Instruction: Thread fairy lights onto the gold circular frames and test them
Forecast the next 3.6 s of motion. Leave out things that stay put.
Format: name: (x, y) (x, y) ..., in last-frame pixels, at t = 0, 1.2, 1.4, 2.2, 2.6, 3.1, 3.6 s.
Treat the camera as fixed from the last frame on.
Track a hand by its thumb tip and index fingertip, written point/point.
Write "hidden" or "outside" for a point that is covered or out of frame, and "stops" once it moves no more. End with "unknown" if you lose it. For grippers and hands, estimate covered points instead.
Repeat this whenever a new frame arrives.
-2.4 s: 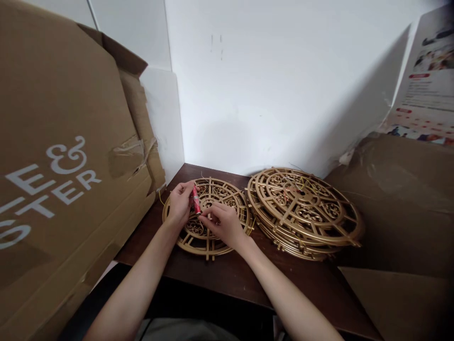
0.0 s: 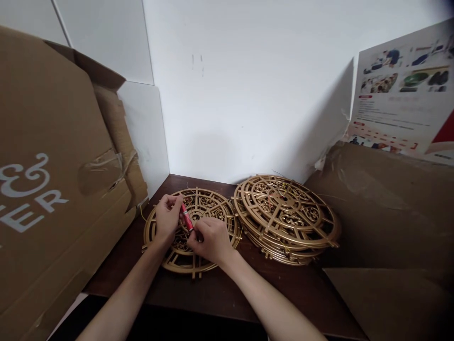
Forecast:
thin fairy light wire: (191, 231) (192, 227) (192, 226) (191, 226) (192, 223) (193, 226) (190, 220)
right hand: (196, 232)/(196, 237) (198, 229)/(198, 234) (197, 230)/(198, 235) (195, 229)/(196, 237) (196, 225)/(196, 233) (192, 226)/(195, 233) (193, 223)/(194, 228)

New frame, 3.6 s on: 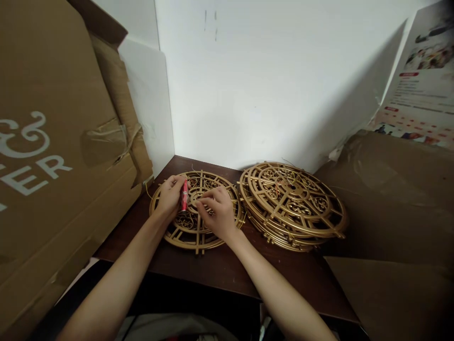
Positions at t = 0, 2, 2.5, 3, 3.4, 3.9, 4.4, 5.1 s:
red battery: (184, 196) (180, 204) (180, 202) (180, 204) (184, 208) stops
thin fairy light wire: (194, 200) (188, 178) (193, 181) (196, 185) (201, 183) stops
left hand: (189, 175)/(185, 182) (183, 175)/(190, 179) (182, 172)/(188, 178) (183, 173)/(189, 174) (200, 183)/(189, 168) (199, 183)/(184, 170) (201, 181)/(200, 186) (202, 184)/(200, 182)

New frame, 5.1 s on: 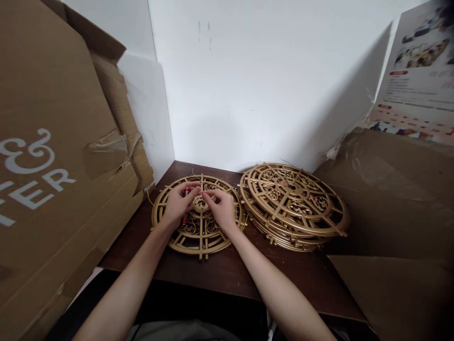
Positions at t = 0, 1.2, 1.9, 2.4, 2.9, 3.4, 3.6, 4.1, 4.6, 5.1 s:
red battery: (185, 217) (185, 220) (185, 220) (186, 219) (185, 219) (191, 206) (187, 206) hidden hidden hidden
left hand: (203, 189)/(201, 187) (203, 188)/(197, 195) (203, 188)/(199, 195) (206, 191)/(202, 194) (206, 190)/(200, 194) (196, 185)/(189, 181) (197, 185)/(192, 182) (209, 195)/(206, 188) stops
right hand: (204, 194)/(201, 195) (205, 193)/(202, 193) (205, 193)/(204, 195) (205, 193)/(203, 194) (207, 191)/(206, 194) (209, 190)/(209, 192) stops

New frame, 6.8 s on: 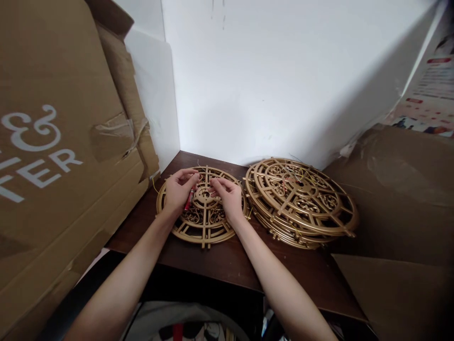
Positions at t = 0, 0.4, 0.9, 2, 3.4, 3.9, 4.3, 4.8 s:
thin fairy light wire: (205, 177) (189, 205) (191, 205) (213, 181) (213, 178) (210, 178) (208, 180) (208, 182)
left hand: (202, 176)/(199, 174) (193, 172)/(189, 173) (193, 173)/(190, 174) (210, 182)/(209, 181) (206, 181)/(204, 182) (203, 180)/(195, 169) (208, 181)/(210, 180) (209, 184)/(209, 183)
right hand: (211, 181)/(208, 182) (188, 211)/(186, 215) (190, 207)/(191, 215) (219, 176)/(213, 180) (219, 179)/(218, 177) (215, 180)/(217, 177) (210, 183)/(208, 182) (209, 186)/(205, 186)

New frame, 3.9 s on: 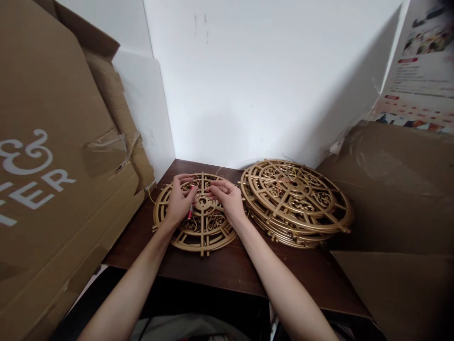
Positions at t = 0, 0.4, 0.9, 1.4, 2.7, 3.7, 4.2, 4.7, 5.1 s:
red battery: (191, 209) (192, 211) (189, 212) (192, 220) (190, 210) (188, 211) (202, 202) (200, 207) (198, 209)
left hand: (199, 187)/(191, 177) (203, 188)/(206, 187) (205, 191)/(205, 190) (214, 199)/(212, 201) (203, 189)/(200, 190) (193, 188)/(190, 183) (204, 189)/(196, 185) (206, 192)/(203, 189) (207, 193)/(203, 186)
right hand: (210, 186)/(212, 183) (205, 190)/(203, 189) (204, 192)/(201, 193) (206, 190)/(202, 188) (206, 190)/(204, 192) (212, 184)/(211, 187) (211, 184)/(209, 187) (206, 187)/(204, 190) (206, 188)/(204, 191)

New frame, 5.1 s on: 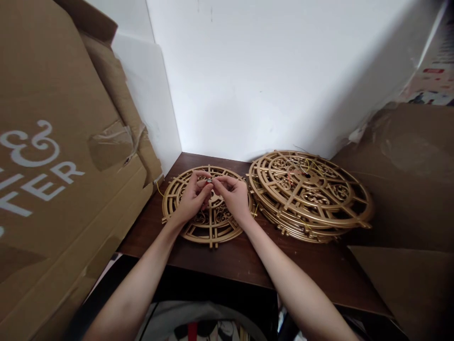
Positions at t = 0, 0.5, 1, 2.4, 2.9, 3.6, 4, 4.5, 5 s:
red battery: (206, 202) (206, 205) (205, 204) (197, 201) (195, 202) (204, 204) (204, 204) (205, 207) (199, 207)
left hand: (214, 186)/(210, 179) (215, 187)/(211, 180) (215, 187)/(210, 180) (204, 178)/(198, 176) (206, 179)/(199, 177) (214, 185)/(208, 183) (215, 186)/(210, 185) (217, 188)/(213, 189) (213, 185)/(207, 182)
right hand: (213, 182)/(211, 184) (213, 181)/(211, 184) (213, 182)/(211, 185) (215, 182)/(215, 178) (212, 185)/(215, 180) (210, 185)/(210, 186) (213, 183)/(214, 182) (211, 183)/(210, 185) (226, 172)/(227, 170)

